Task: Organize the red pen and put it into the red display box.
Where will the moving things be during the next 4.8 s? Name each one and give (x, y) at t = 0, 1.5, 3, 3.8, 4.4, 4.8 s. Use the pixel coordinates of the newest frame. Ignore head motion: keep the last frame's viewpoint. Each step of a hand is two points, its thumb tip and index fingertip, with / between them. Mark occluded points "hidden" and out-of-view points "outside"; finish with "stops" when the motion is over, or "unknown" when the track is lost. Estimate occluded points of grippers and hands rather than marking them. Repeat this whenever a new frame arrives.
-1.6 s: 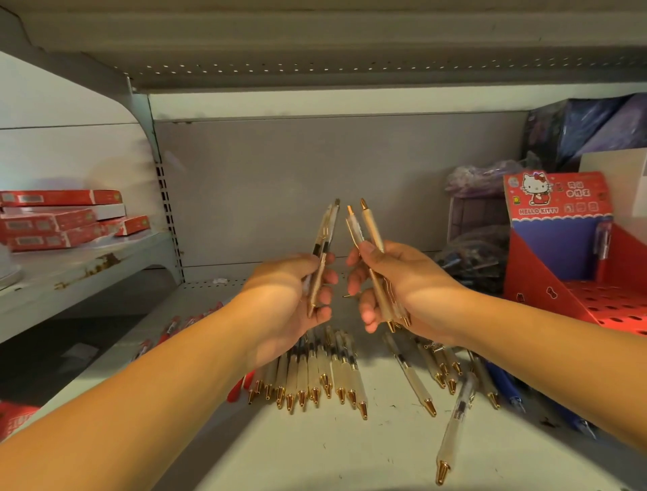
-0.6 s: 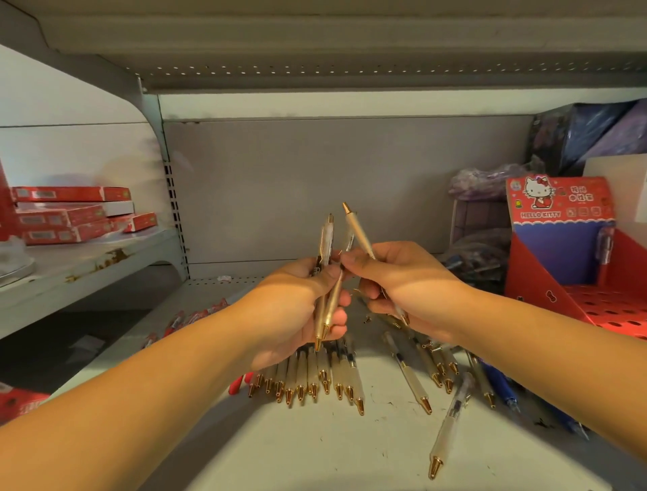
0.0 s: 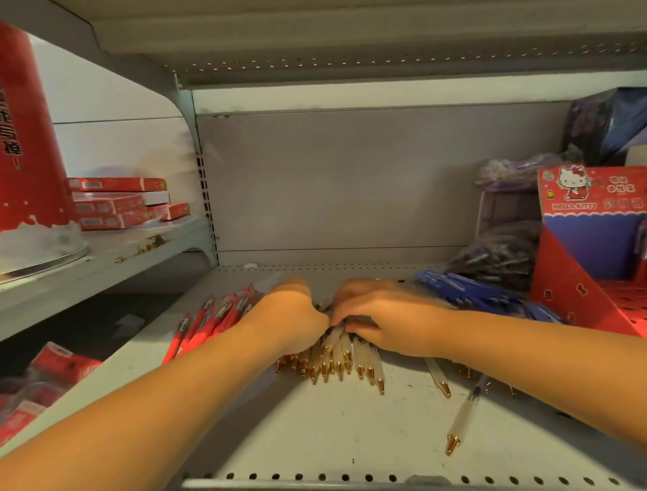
pile of beige gold-tipped pens: (332, 352) (336, 357) (345, 355) (345, 355) (357, 352) (360, 358)
beige gold-tipped pen: (466, 413) (466, 413) (416, 344) hidden hidden hidden
handful of beige pens: (460, 352) (460, 352) (472, 340) (455, 353) (379, 350) hidden
beige gold-tipped pen: (503, 370) (503, 370) (503, 370) (501, 365) (476, 361) hidden
left hand: (321, 315)/(307, 319) (356, 316)/(342, 313) (416, 326)/(412, 335) (486, 341)/(463, 332) (396, 334)/(400, 300) (398, 325)/(378, 306)
right hand: (343, 326)/(325, 326) (361, 321)/(370, 340) (478, 312)/(468, 320) (493, 340)/(484, 332) (478, 337)/(467, 351) (396, 337)/(386, 321)

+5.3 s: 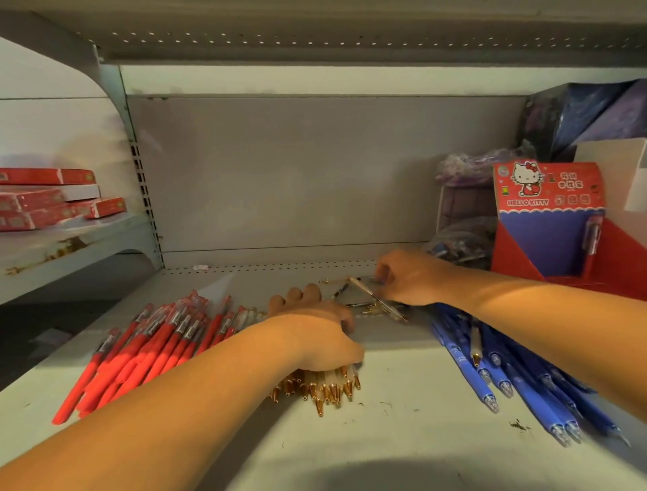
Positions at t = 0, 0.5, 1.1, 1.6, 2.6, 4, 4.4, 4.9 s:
pile of beige gold-tipped pens: (308, 375) (301, 373) (303, 376) (304, 376) (311, 378) (321, 374) (326, 381) (319, 379)
beige gold-tipped pen: (376, 299) (376, 294) (365, 368) hidden hidden hidden hidden hidden
beige gold-tipped pen: hidden (358, 304) (358, 303) (358, 268) (376, 378) hidden hidden hidden
beige gold-tipped pen: hidden hidden hidden (387, 306) (382, 307) (364, 269) (385, 371) hidden
beige gold-tipped pen: (339, 281) (339, 281) (339, 281) (339, 281) (339, 281) (339, 281) (356, 282) (378, 284)
left hand: (363, 353)/(357, 329) (369, 349)/(348, 323) (369, 346)/(373, 321) (364, 346)/(357, 345) (374, 343)/(375, 342) (379, 324)/(371, 326) (369, 328)/(391, 331) (405, 363)/(366, 366)
right hand: (373, 292)/(377, 289) (381, 292)/(373, 294) (364, 310)/(345, 301) (384, 250)/(377, 252) (378, 308)/(371, 309) (375, 275)/(345, 275) (334, 285)/(331, 290) (381, 264)/(371, 263)

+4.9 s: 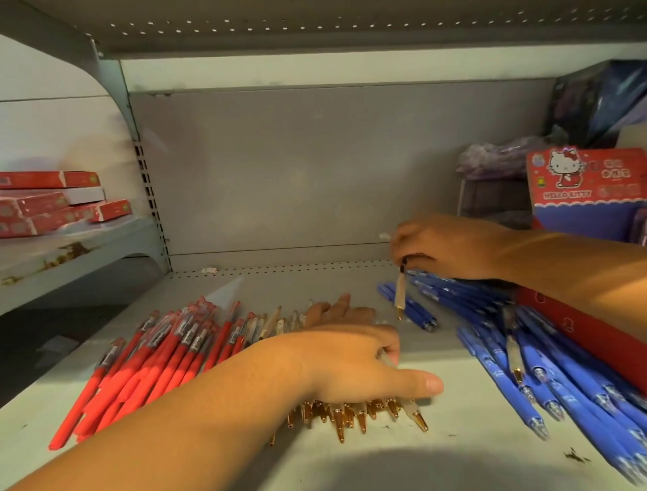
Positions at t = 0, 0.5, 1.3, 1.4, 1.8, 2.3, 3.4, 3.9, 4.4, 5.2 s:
pile of beige gold-tipped pens: (339, 395) (335, 397) (353, 381) (356, 377) (343, 374) (337, 371) (283, 341) stops
beige gold-tipped pen: (401, 289) (432, 411) hidden hidden hidden hidden hidden hidden hidden hidden
few blue pens: (409, 307) (409, 307) (409, 307) (409, 307) (409, 307) (409, 307) (409, 307) (422, 309) (438, 304) (446, 371)
left hand: (438, 382)/(391, 382) (440, 412)/(406, 370) (448, 430)/(433, 372) (448, 429)/(437, 376) (421, 409)/(410, 384) (444, 393)/(419, 351) (343, 306)/(356, 306) (403, 302)/(398, 299) (421, 315)/(430, 310) (437, 376)/(456, 364)
right hand: (403, 265)/(391, 265) (423, 344)/(401, 343) (420, 437)/(410, 383) (407, 410)/(402, 367) (395, 389)/(386, 357) (490, 345)/(513, 337) (364, 282)/(369, 285) (440, 311)/(439, 302) (432, 323)/(446, 319) (451, 342)/(445, 334)

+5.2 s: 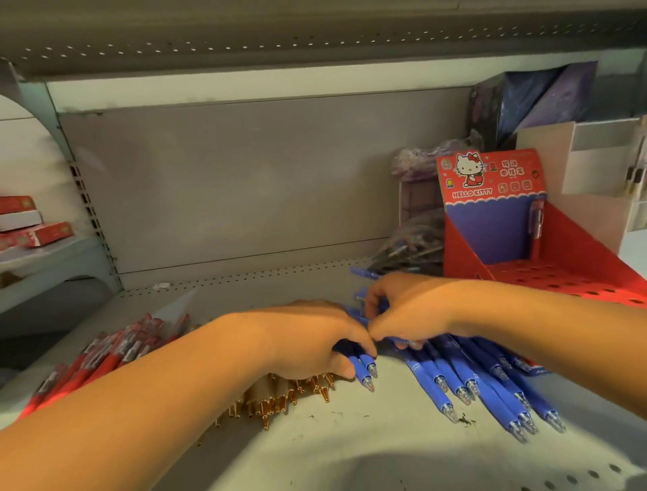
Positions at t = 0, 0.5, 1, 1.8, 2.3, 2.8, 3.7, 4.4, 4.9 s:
bunch of blue pens: (475, 375) (475, 375) (475, 375) (475, 375) (475, 375) (475, 375) (466, 370) (466, 370) (433, 361)
few blue pens: (359, 359) (352, 359) (384, 370) (372, 369) (360, 371) (351, 357) hidden hidden hidden
blue pen: (372, 274) (372, 274) (374, 276) (381, 279) (374, 281) (387, 323) hidden hidden hidden
left hand: (359, 365)/(380, 352) (354, 346)/(365, 326) (401, 356)/(398, 362) (415, 406)/(370, 355) (393, 396)/(368, 363) (385, 385)/(365, 343) (451, 423)/(431, 356) (449, 408)/(415, 349) (437, 399)/(413, 283)
right hand: (372, 333)/(371, 326) (362, 348)/(370, 354) (395, 278)/(397, 283) (376, 277)/(377, 278) (366, 288)/(364, 280) (368, 315)/(381, 315) (434, 331)/(452, 340) (403, 358)/(415, 338) (388, 330)/(382, 324)

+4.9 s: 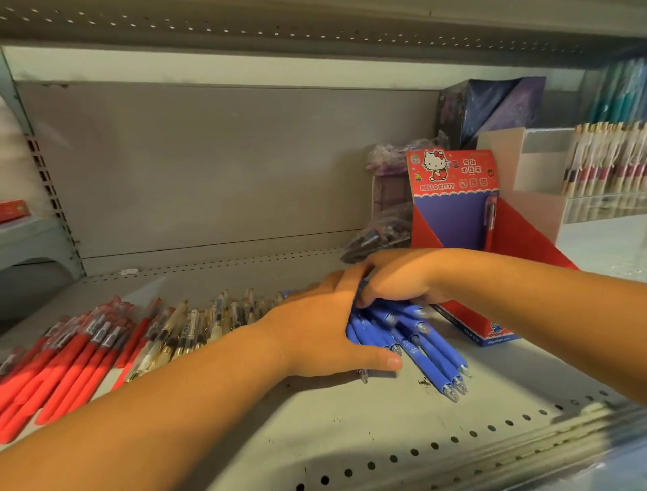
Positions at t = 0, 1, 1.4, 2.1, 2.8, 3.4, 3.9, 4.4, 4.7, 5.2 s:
bunch of blue pens: (399, 334) (403, 335) (389, 332) (388, 330) (385, 333) (384, 331) (374, 329) (366, 325) (365, 325) (361, 318)
left hand: (402, 363)/(383, 264) (408, 335)/(374, 319) (361, 297)/(352, 309) (411, 376)/(366, 340) (391, 354)/(393, 304) (387, 330)/(389, 301) (384, 330)/(377, 313) (386, 372)/(372, 320) (385, 354)/(369, 318) (137, 327)/(137, 326)
right hand: (359, 308)/(354, 303) (411, 312)/(413, 307) (394, 317)/(380, 306) (378, 291)/(387, 302) (365, 298)/(345, 267) (433, 413)/(368, 305) (390, 365)/(361, 311) (383, 356)/(364, 310) (383, 356)/(368, 316) (232, 368)/(229, 317)

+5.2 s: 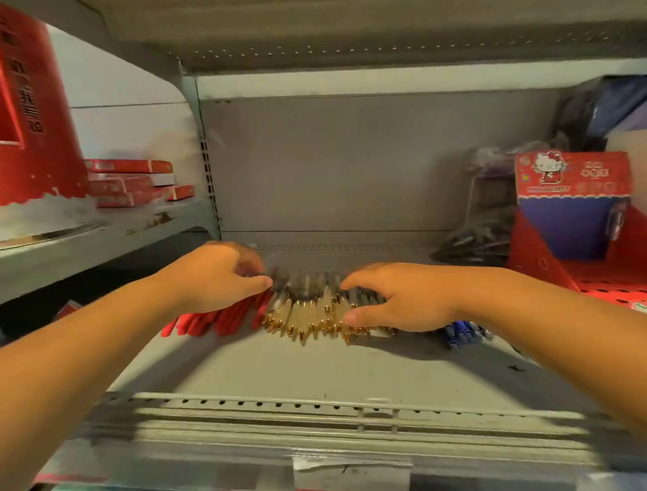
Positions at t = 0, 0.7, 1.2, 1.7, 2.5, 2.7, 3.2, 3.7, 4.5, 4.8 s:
bunch of red pens: (202, 321) (197, 312) (195, 304) (193, 312) (180, 281) (196, 246) (303, 234) (569, 207) (566, 164) (528, 190)
single red pen: hidden hidden hidden hidden hidden hidden (337, 213) (625, 250) (612, 192) (568, 212)
left hand: (272, 277)/(269, 279) (228, 288)/(214, 297) (219, 296)/(212, 300) (221, 294)/(215, 302) (204, 265)/(195, 277) (217, 229)/(210, 240) (328, 210)/(330, 222) (617, 211)/(615, 212) (600, 160)/(600, 162) (566, 188)/(557, 187)
right hand: (341, 316)/(335, 283) (191, 319)/(207, 272) (192, 322)/(206, 292) (201, 320)/(217, 304) (222, 272)/(239, 282) (239, 216)/(241, 225) (334, 198)/(323, 203) (624, 223)/(622, 226) (597, 187)/(628, 134) (551, 204)/(592, 166)

